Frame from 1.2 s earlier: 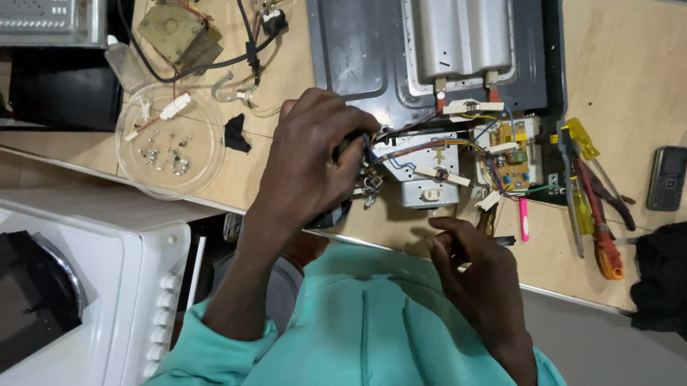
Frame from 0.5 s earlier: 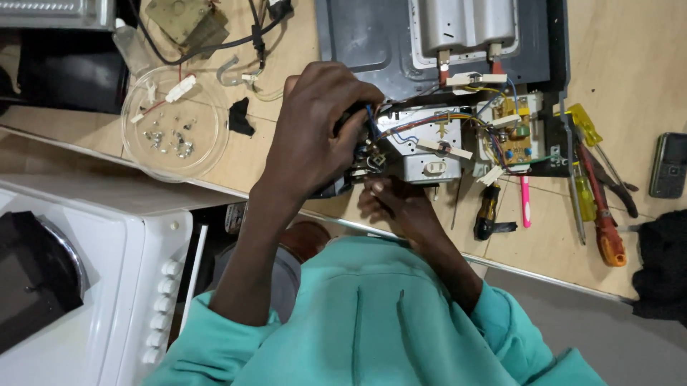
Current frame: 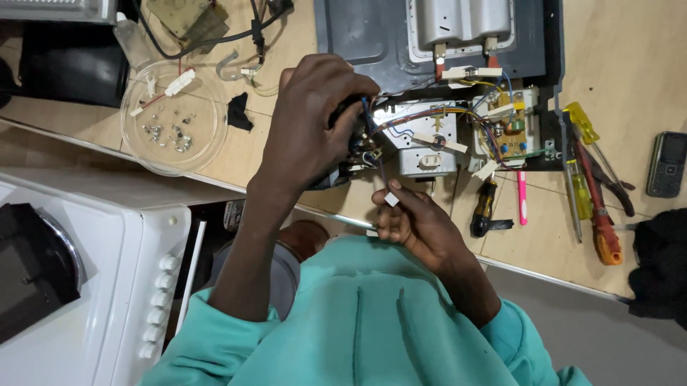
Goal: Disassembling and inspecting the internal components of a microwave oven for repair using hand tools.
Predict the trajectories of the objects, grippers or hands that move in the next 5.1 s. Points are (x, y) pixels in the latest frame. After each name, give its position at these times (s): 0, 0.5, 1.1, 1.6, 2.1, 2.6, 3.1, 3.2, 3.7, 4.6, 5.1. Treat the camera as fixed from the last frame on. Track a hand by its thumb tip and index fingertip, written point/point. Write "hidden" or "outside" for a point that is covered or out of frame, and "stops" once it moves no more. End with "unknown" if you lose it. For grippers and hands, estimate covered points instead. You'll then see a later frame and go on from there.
small white wire connector: (392, 198) (382, 200) (378, 196) (367, 186) (364, 184) (369, 180) (362, 184) (361, 181) (363, 182) hidden hidden
left hand: (360, 104)/(373, 93) (358, 105)/(372, 97) (322, 158)/(285, 104) (340, 171)/(292, 125) (342, 166)/(289, 120) (345, 162)/(295, 118) (344, 166)/(294, 119) (345, 165)/(295, 118) (342, 167)/(292, 120) (343, 165)/(294, 118) (345, 162)/(292, 116)
right hand: (392, 184)/(374, 202) (384, 184)/(377, 199) (386, 185)/(374, 192) (377, 182)/(365, 179) (370, 187)/(375, 184) (377, 174)/(375, 175) (371, 176)/(366, 177) (370, 179)/(370, 175) (372, 180)/(367, 175) (352, 162)/(370, 176) (363, 166)/(374, 177)

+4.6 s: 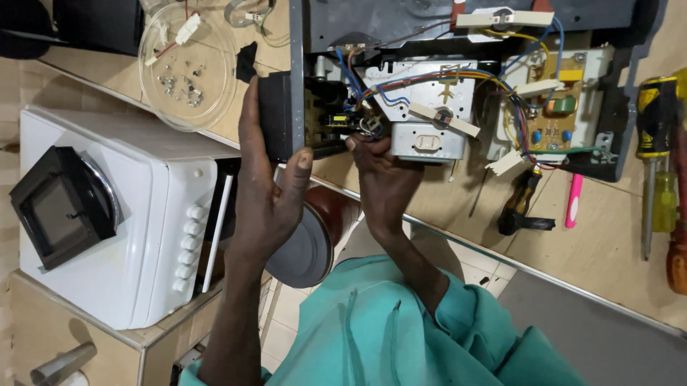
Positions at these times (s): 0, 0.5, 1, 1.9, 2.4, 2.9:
left hand: (303, 151)/(254, 85) (304, 149)/(252, 82) (300, 149)/(248, 84) (332, 162)/(288, 136) (331, 161)/(295, 141) (329, 157)/(322, 154)
right hand: (350, 138)/(368, 157) (368, 142)/(379, 157) (360, 168)/(361, 168) (436, 231)/(434, 232) (442, 216)/(435, 216) (455, 202)/(459, 197)

